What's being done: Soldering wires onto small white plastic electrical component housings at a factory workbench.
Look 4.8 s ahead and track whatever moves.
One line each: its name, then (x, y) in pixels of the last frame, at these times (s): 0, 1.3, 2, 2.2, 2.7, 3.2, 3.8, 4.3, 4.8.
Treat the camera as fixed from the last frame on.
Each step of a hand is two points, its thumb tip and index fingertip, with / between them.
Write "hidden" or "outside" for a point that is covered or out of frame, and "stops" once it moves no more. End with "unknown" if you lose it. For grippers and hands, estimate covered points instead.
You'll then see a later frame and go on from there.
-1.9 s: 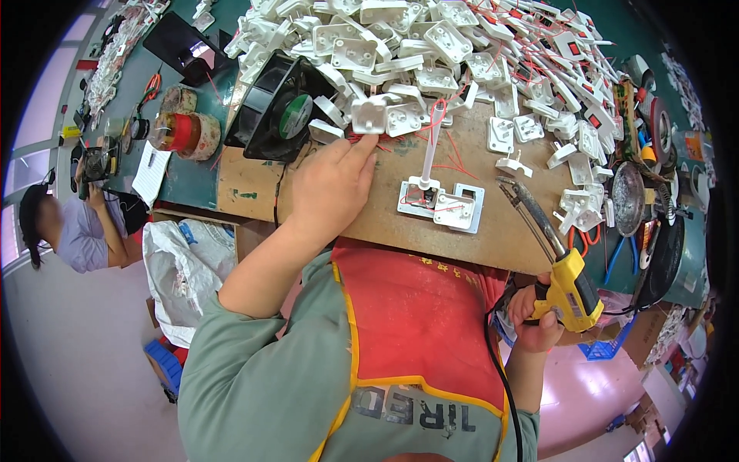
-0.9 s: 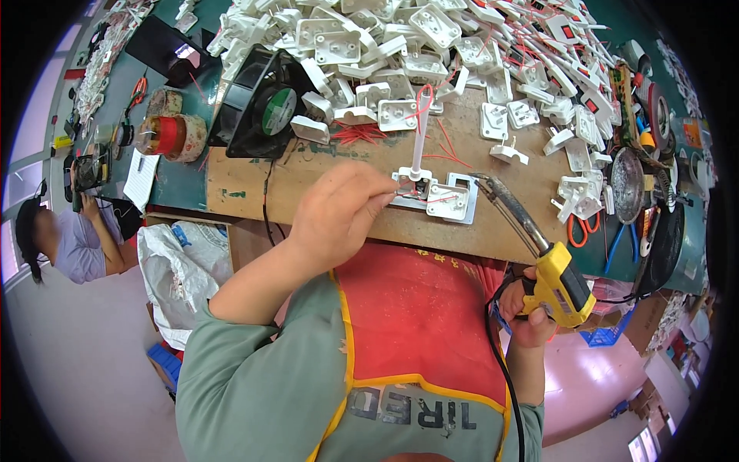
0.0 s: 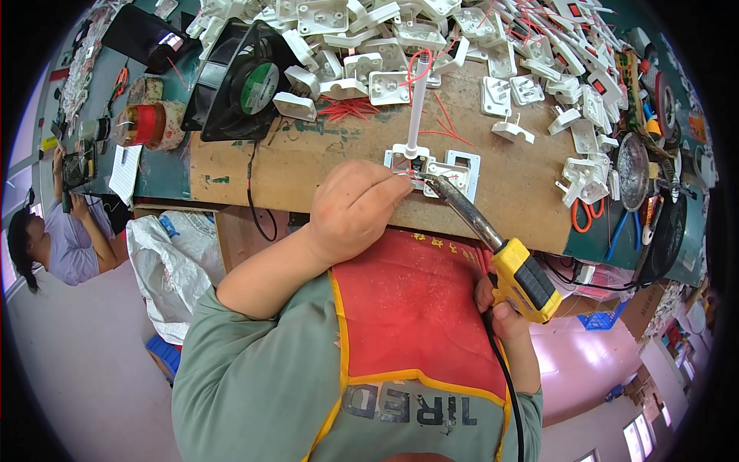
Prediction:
yellow soldering gun: (517, 271) (526, 274) (548, 275) (553, 274) (551, 281) (545, 287) (536, 298) (527, 303) (526, 304)
short red wire: (408, 174) hidden (405, 183) (405, 183) (432, 181) (422, 185) (449, 191) stops
right hand: (493, 311)/(488, 273) (507, 318)/(497, 277) (527, 316)/(516, 258) (533, 313)/(521, 257) (529, 319)/(520, 262) (526, 326)/(518, 268) (514, 335)/(512, 284) (500, 325)/(501, 314) (498, 322)/(499, 311)

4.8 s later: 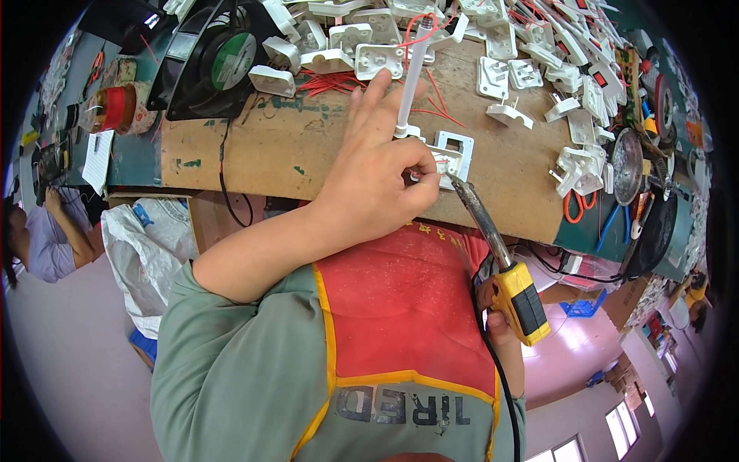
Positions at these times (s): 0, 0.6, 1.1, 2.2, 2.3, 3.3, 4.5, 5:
yellow soldering gun: (515, 293) (512, 292) (512, 292) (510, 291) (510, 291) (626, 302) (606, 213) (609, 220)
white switch housing with stem and red wires: (403, 118) (402, 121) (402, 121) (402, 120) (403, 120) (393, 113) (396, 121) (80, 204)
white plug plate: (440, 167) (441, 168) (442, 168) (442, 168) (442, 168) (428, 165) (430, 166) (128, 161)
short red wire: (440, 173) (440, 173) (441, 173) (441, 174) (441, 174) (421, 171) (421, 173) hidden
left hand: (423, 173)/(417, 170) (424, 171)/(418, 170) (424, 172)/(417, 169) (426, 174)/(414, 172) (425, 173)/(414, 172) (410, 172)/(402, 174) (404, 183)/(424, 143) (157, 178)/(109, 162)
right hand: (487, 312)/(487, 300) (480, 314)/(483, 299) (478, 312)/(482, 300) (478, 309)/(483, 302) (477, 309)/(483, 302) (608, 285)/(622, 273) (593, 239)/(578, 191) (600, 237)/(587, 190)

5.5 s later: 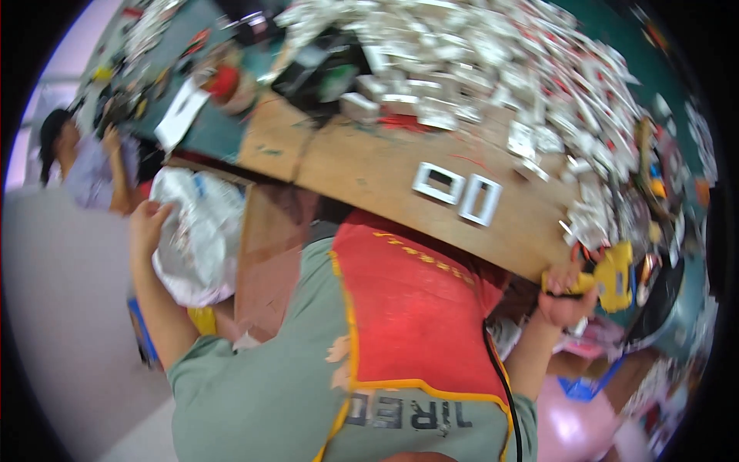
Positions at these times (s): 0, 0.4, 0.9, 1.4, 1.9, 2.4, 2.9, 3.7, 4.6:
yellow soldering gun: (610, 273) (613, 279) (612, 279) (609, 279) (605, 278) (596, 264) (598, 264) (589, 262) (588, 259)
white plug plate: (531, 170) (531, 170) (494, 192) (470, 199) stops
left hand: (172, 209)/(164, 209) (471, 210)/(496, 185) (492, 183)/(487, 172) (466, 189)/(460, 182) (467, 194)/(466, 184) (479, 130)/(483, 124) (519, 136)/(526, 124) (539, 74)/(542, 74) outside
right hand: (599, 290)/(589, 254) (597, 293)/(595, 254) (593, 292)/(592, 255) (592, 292)/(589, 254) (584, 298)/(586, 251) (574, 287)/(570, 242) (576, 284)/(571, 241) (571, 282)/(567, 241) (567, 278)/(566, 239)

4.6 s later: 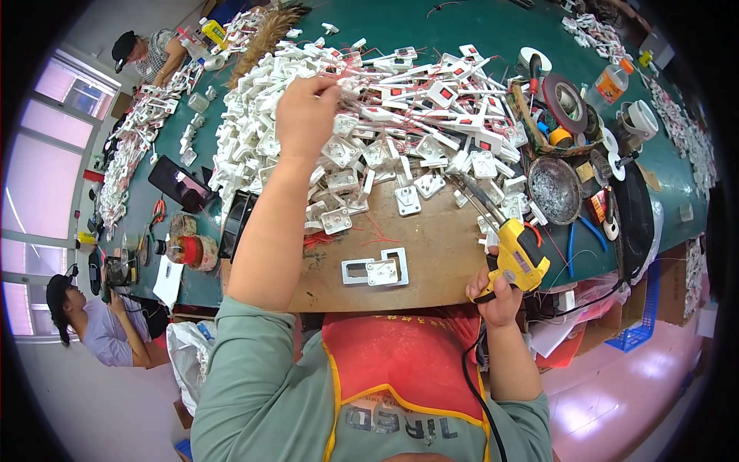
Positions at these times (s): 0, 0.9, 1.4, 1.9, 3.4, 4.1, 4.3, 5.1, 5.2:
yellow soldering gun: (515, 251) (524, 248) (526, 248) (528, 247) (527, 245) (528, 248) (529, 251) (528, 275) (525, 283)
white switch housing with stem and red wires: (367, 106) (294, 186) (341, 251) (347, 251) stops
left hand: (338, 90)/(333, 86) (208, 139)/(213, 122) (331, 208)/(333, 198) (335, 234)/(329, 226) (351, 253)/(349, 236) (350, 261)/(357, 253) (353, 271)/(357, 256) (359, 273)/(360, 268) (366, 275)/(366, 270)
right hand: (500, 280)/(490, 247) (507, 280)/(494, 245) (511, 278)/(500, 244) (515, 277)/(500, 244) (512, 278)/(500, 244) (515, 278)/(501, 243) (517, 280)/(501, 245) (514, 310)/(499, 266) (511, 321)/(496, 275)

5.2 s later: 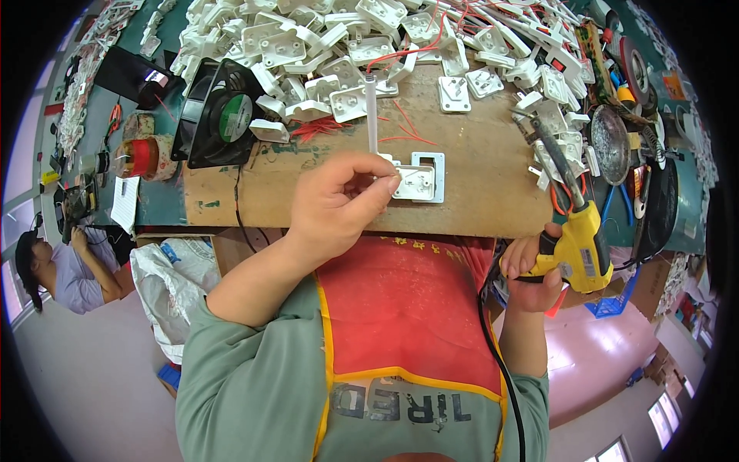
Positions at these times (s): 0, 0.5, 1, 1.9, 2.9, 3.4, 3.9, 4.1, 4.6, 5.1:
yellow soldering gun: (581, 239) (542, 263) (532, 259) (537, 244) (536, 243) (557, 247) stops
left hand: (392, 184)/(394, 176) (393, 191)/(406, 181) (403, 186)/(406, 179) stops
right hand: (560, 280)/(546, 217) (516, 312)/(508, 267) (516, 309)/(504, 257) (528, 288)/(511, 259) (526, 288)/(504, 249) (545, 296)/(518, 244) (550, 294)/(523, 244) stops

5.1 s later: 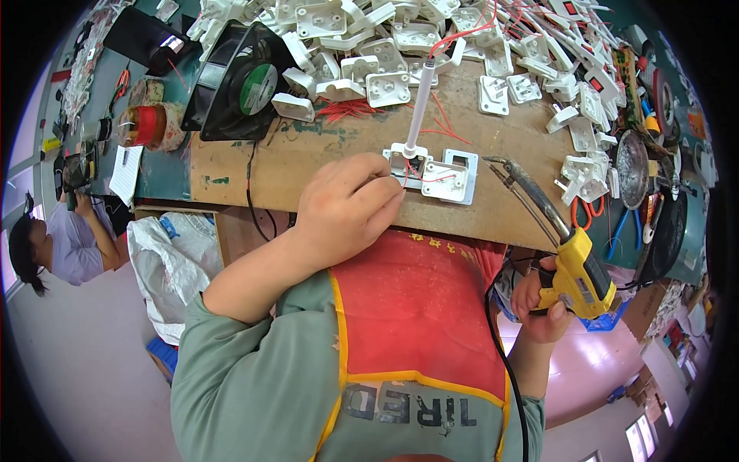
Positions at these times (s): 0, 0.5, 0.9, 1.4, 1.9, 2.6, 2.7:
yellow soldering gun: (577, 266) (576, 266) (577, 263) (564, 263) (539, 264) (524, 258) (524, 258)
left hand: (393, 195)/(392, 188) (395, 187)/(388, 181) (407, 194)/(407, 191) (398, 182)/(415, 169) (388, 181)/(402, 172) (382, 180)/(401, 169) (381, 180)/(401, 168)
right hand: (562, 311)/(543, 256) (560, 312)/(538, 256) (558, 311)/(539, 251) (546, 311)/(525, 255) (522, 314)/(503, 256) (508, 307)/(492, 267) (507, 307)/(492, 268)

